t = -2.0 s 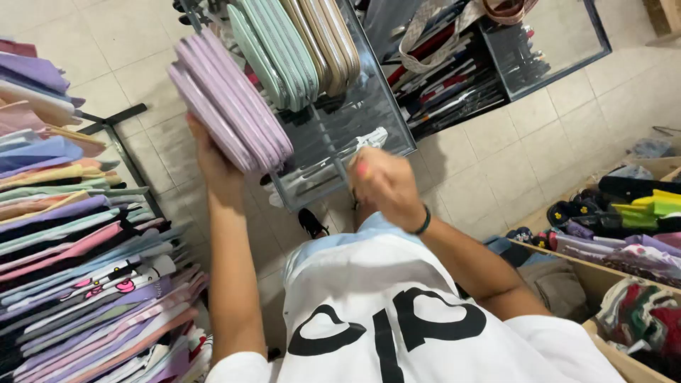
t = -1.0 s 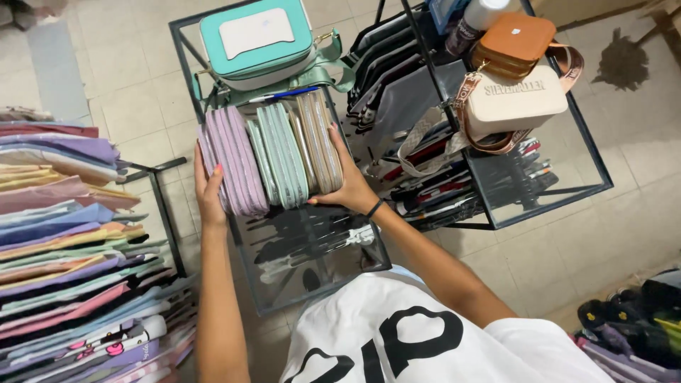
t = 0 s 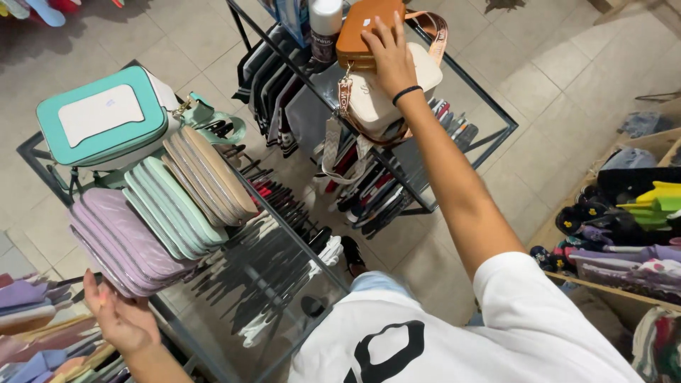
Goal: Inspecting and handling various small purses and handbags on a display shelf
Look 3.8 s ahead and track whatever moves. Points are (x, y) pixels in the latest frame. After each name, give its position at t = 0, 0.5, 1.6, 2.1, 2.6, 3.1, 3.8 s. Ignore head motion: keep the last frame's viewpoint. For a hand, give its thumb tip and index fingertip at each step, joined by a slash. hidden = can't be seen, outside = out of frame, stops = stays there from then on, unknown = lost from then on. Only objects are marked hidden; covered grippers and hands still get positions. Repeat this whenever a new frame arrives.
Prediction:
tan SM zip purse: (369, 30) (430, 20) outside outside outside outside outside
brown lettered purse strap: (346, 96) (408, 96) outside hidden hidden hidden hidden
left hand: (109, 296)/(88, 273) (90, 351)/(56, 331) outside outside outside outside outside
right hand: (380, 60)/(365, 35) (450, 44)/(456, 13) outside outside outside outside outside

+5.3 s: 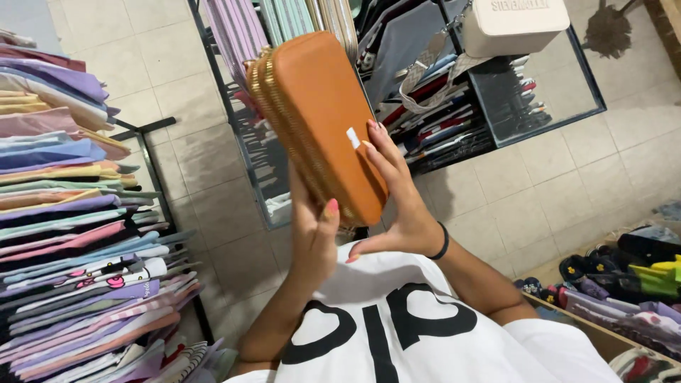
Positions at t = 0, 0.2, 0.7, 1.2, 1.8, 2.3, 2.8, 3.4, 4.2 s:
tan SM zip purse: (319, 130) (350, 115) (307, 154) (258, 157) (253, 160) (265, 164) (268, 161) (333, 212) (301, 244)
brown lettered purse strap: hidden (253, 136) (345, 234) (356, 208) (342, 213) (339, 219) (339, 220) (350, 164) (355, 172)
left hand: (334, 204)/(300, 143) (353, 222)/(341, 151) (305, 184)/(291, 159) (258, 180)/(267, 163) (253, 185)/(257, 167) (257, 185)/(263, 166) (295, 188)/(252, 171) (321, 250)/(294, 192) (286, 278)/(271, 223)
right hand: (343, 258)/(365, 143) (361, 195)/(393, 133) (346, 220)/(351, 160) (342, 204)/(351, 183) (345, 197)/(345, 189) (340, 212)/(344, 207) (355, 216)/(351, 219) (382, 171)/(366, 139) (353, 210)/(350, 209)

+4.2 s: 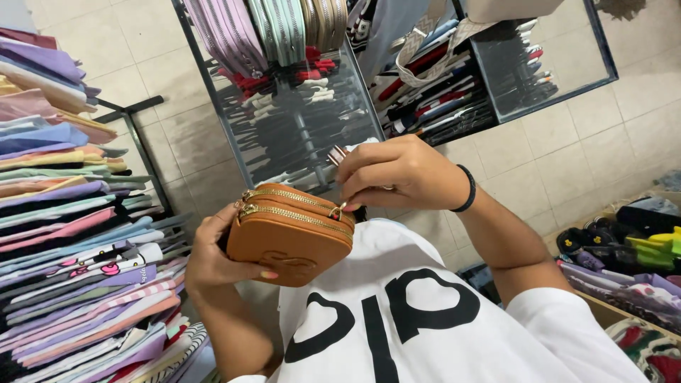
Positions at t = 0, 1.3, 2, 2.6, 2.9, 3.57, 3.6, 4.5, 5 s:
tan SM zip purse: (291, 234) (302, 265) (301, 266) (297, 262) (291, 263) (282, 246) (281, 245) (286, 249) (297, 224)
brown lettered purse strap: (343, 160) (348, 182) (339, 192) (338, 197) (338, 191) (360, 209) (360, 209) (347, 199) (364, 221)
left hand: (276, 270)/(258, 213) (285, 286)/(321, 227) (285, 283)/(320, 233) (271, 277)/(307, 227) (270, 283)/(305, 227) (270, 278)/(284, 210) (270, 278)/(283, 209) (274, 275)/(287, 216) (294, 244)/(296, 189)
right hand: (342, 202)/(338, 201) (347, 262)/(341, 254) (345, 263)/(338, 242) (343, 248)/(339, 240) (341, 239)/(336, 226) (345, 235)/(345, 213) (346, 234)/(346, 213) (348, 242)/(345, 239) (358, 241)/(356, 238)

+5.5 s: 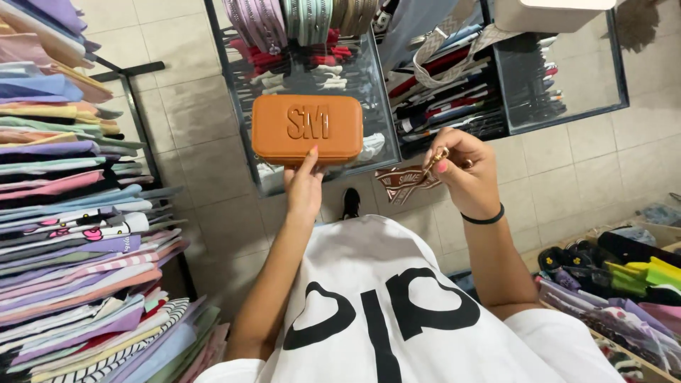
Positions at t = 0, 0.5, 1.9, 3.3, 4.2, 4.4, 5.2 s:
brown lettered purse strap: (410, 179) (365, 196) (349, 208) (332, 205) (342, 213) (361, 190) (341, 194)
left hand: (319, 146)/(303, 142) (339, 173)/(346, 166) (346, 213)/(346, 204) (326, 232)/(320, 175) (343, 197)/(356, 181) (350, 210)/(344, 190) (315, 216)/(308, 194)
right hand: (435, 159)/(434, 157) (431, 142)/(405, 144) (351, 220)/(343, 193) (335, 222)/(331, 196) (340, 223)/(324, 250) (400, 169)/(367, 205) (343, 216)/(356, 185)

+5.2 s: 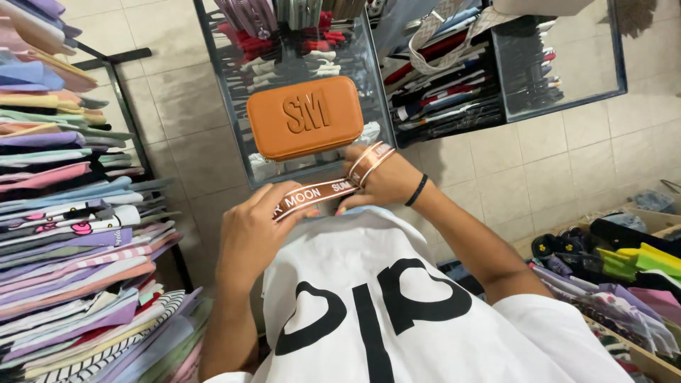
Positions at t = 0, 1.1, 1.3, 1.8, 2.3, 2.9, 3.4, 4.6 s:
brown lettered purse strap: (335, 186) (350, 225) (368, 196) (347, 198) (365, 159) (335, 195) (377, 167) (342, 176)
left hand: (308, 209)/(300, 187) (323, 206)/(345, 186) (345, 194)/(358, 186) (319, 164)/(331, 164) (336, 206)/(336, 221) (342, 171)/(360, 143) (344, 183)/(365, 160) (353, 198)/(363, 180)
right hand: (337, 209)/(350, 177) (372, 203)/(365, 283) (413, 157)/(375, 238) (361, 194)/(380, 238) (334, 209)/(356, 159) (320, 258)/(343, 239) (399, 150)/(378, 189) (340, 192)/(336, 196)

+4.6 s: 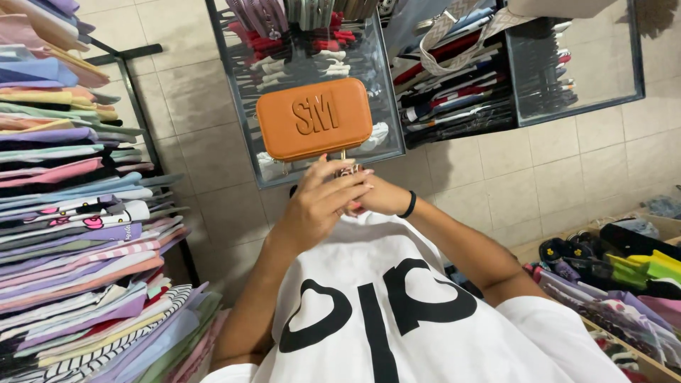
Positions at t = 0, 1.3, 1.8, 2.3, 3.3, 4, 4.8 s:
tan SM zip purse: (314, 118) (314, 118) (314, 118) (309, 129) (338, 170) (342, 167) (359, 156)
brown lettered purse strap: (349, 179) (305, 179) (259, 195) (250, 207) (284, 209) (319, 187) (338, 160)
left hand: (360, 203)/(370, 184) (282, 182)/(293, 160) (212, 182)/(248, 191) (245, 175)/(250, 186) (284, 190)/(284, 167) (363, 188)/(330, 136) (376, 165)/(346, 130)
right hand: (347, 193)/(342, 197) (322, 194)/(328, 168) (305, 205)/(299, 188) (337, 160)/(334, 88) (394, 171)/(370, 140) (360, 145)/(338, 134) (351, 126)/(352, 119)

